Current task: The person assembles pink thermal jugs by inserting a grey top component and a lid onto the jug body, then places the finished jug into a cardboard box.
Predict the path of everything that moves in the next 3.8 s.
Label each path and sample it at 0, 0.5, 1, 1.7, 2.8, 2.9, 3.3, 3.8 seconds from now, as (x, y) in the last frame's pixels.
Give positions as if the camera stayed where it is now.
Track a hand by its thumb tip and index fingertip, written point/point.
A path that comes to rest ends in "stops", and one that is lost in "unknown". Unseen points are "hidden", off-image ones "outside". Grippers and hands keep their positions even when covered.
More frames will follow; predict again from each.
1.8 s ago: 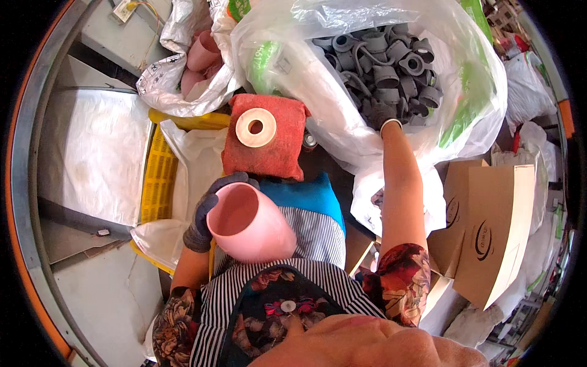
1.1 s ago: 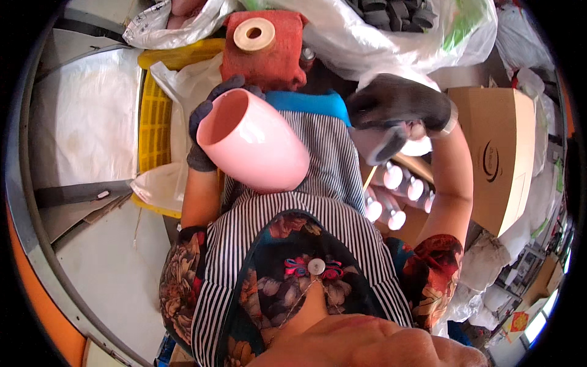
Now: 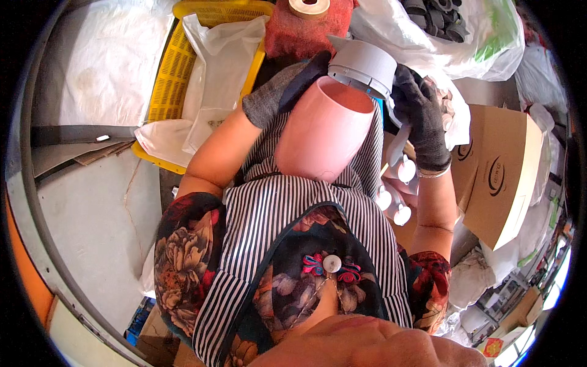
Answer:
pink jug body: (324, 130) (321, 130) (318, 130) (312, 139) (276, 53) (294, 19) (305, 13) (312, 12)
grey jug top with handle: (363, 68) (355, 68) (349, 68) (336, 81) outside outside outside outside
cream ring-shaped disc: (309, 5) (309, 5) (309, 5) (309, 5) (369, 46) (374, 50) hidden hidden
left hand: (329, 77)/(343, 64) (319, 70)/(331, 60) (318, 72)/(331, 57) (332, 89)/(337, 73) (277, 41)/outside (305, 2)/outside outside outside
right hand: (401, 79)/(390, 69) (393, 69)/(383, 65) (386, 66)/(374, 61) (366, 83)/(363, 68) (350, 20)/(355, 8) (372, 30)/(374, 26) outside (381, 9)/(388, 6)

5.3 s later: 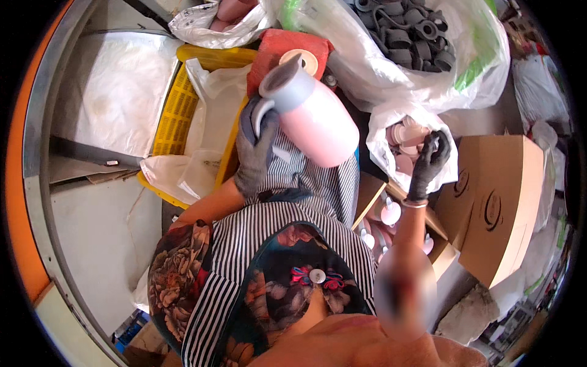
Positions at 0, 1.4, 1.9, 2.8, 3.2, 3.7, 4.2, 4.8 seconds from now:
pink jug body: (320, 126) (279, 116) (302, 110) (410, 281) (401, 265) (392, 250) (398, 248) (406, 258)
grey jug top with handle: (287, 86) (345, 125) (359, 129) (431, 272) (421, 256) (398, 259) (403, 256) (409, 265)
pink jug lid: hidden (370, 131) (388, 126) hidden hidden (402, 266) (409, 265) (417, 276)
left hand: (278, 118)/(265, 99) (334, 173)/(349, 146) (331, 150)/(355, 127) (327, 154)/(342, 142) (326, 160)/(344, 148) (327, 170)/(348, 159) (321, 170)/(342, 161) (242, 134)/(241, 126)
right hand: (431, 139)/(436, 133) (369, 116)/(376, 82) (361, 136)/(373, 102) (443, 264)/(441, 275) (428, 257)/(428, 264) (408, 268)/(415, 277) (388, 255)/(403, 261) (399, 266)/(396, 265)

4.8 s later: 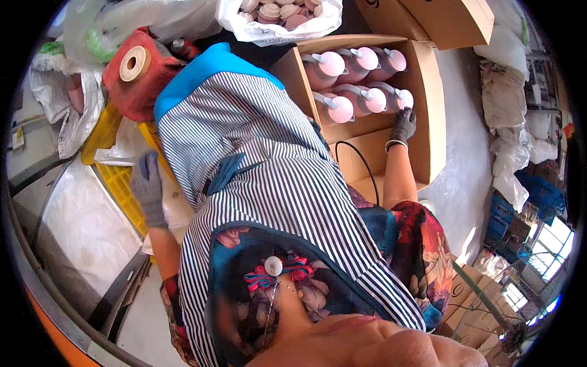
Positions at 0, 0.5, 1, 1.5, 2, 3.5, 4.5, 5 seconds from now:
grey jug top with handle: hidden hidden hidden hidden hidden hidden (120, 151) (203, 62)
left hand: (153, 158)/(150, 154) (253, 275)/(252, 275) (246, 251)/(247, 252) (236, 223)/(240, 225) (231, 233)/(228, 233) (184, 127)/(168, 103) (98, 162)/(100, 137) (147, 174)/(143, 178)
right hand: (406, 106)/(404, 108) (328, 104)/(335, 96) (341, 95)/(350, 76) (249, 43)/(233, 26) (295, 46)/(291, 28) unknown

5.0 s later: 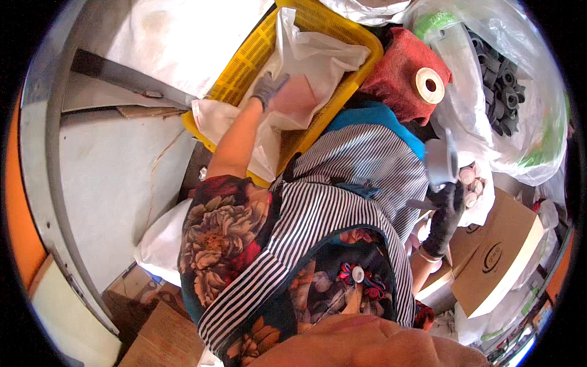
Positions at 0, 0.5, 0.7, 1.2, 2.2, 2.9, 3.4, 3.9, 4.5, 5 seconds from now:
pink jug body: (295, 95) (278, 86) (285, 85) (299, 94) (420, 178) (399, 180) (417, 184) (405, 199) (400, 193) (406, 193)
grey jug top with handle: (441, 161) (388, 184) (379, 184) (434, 145) (436, 133) (433, 137) (435, 146) (464, 180) (432, 146) (434, 141)
left hand: (290, 79)/(273, 70) (309, 77)/(279, 66) (305, 82)/(280, 72) (259, 76)/(270, 55) (379, 190)/(396, 192) (450, 53)/(448, 55) (368, 139)/(382, 128) (413, 144)/(422, 147) (410, 141)/(425, 128) (411, 123)/(432, 126)
right hand: (449, 190)/(448, 179) (398, 205)/(410, 180) (394, 206)/(405, 182) (450, 178)/(453, 158) (414, 203)/(427, 154) (405, 211)/(419, 161) (408, 197)/(422, 159) (467, 203)/(482, 195) (463, 177)/(451, 171) (450, 174)/(452, 161)

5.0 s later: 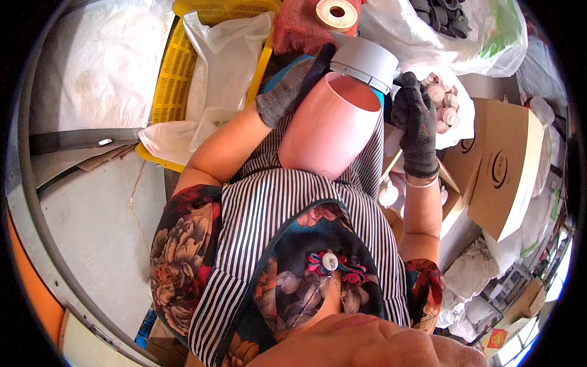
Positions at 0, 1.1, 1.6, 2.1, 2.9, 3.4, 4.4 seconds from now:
pink jug body: (330, 127) (328, 134) (327, 137) (324, 137) (321, 136) (308, 127) (320, 8)
grey jug top with handle: (365, 63) (356, 82) (355, 84) (347, 81) (341, 79) (297, 59) outside
left hand: (326, 56)/(350, 48) (357, 83)/(365, 78) (359, 82)/(362, 80) (339, 75)/(346, 74) (333, 71)/(338, 71) (288, 82)/(281, 40) outside
right hand: (400, 90)/(396, 76) (391, 96)/(387, 91) (387, 105)/(387, 98) (393, 143)/(403, 124) (384, 159)/(400, 143) (344, 32)/(355, 11) outside

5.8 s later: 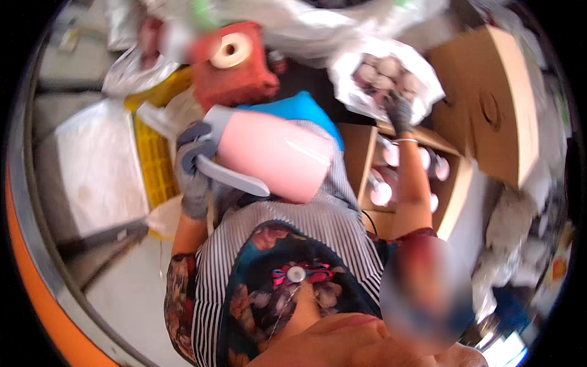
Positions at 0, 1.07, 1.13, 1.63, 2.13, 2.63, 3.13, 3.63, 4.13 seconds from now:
pink jug body: (275, 155) (224, 162) (219, 163) (235, 156) (245, 156) (259, 169) (234, 128) (245, 174) (255, 155)
grey jug top with handle: (214, 133) (272, 170) (268, 169) (288, 149) (294, 148) (313, 159) (327, 131) (306, 154) (343, 145)
pink jug lid: hidden (303, 151) (300, 150) (297, 162) (309, 168) (317, 169) (335, 91) (332, 151) (359, 140)
left hand: (214, 150)/(213, 143) (276, 182)/(264, 125) (272, 178)/(254, 119) (280, 154)/(303, 106) (291, 151)/(315, 113) (313, 168)/(329, 134) (322, 115)/(321, 68) (305, 165)/(323, 90) (345, 162)/(344, 87)
right hand: (385, 98)/(392, 98) (330, 116)/(315, 87) (303, 137)/(291, 109) (316, 193)/(267, 168) (316, 183)/(277, 150) (319, 197)/(316, 138) (325, 79)/(322, 49) (327, 182)/(317, 124) (363, 152)/(367, 115)

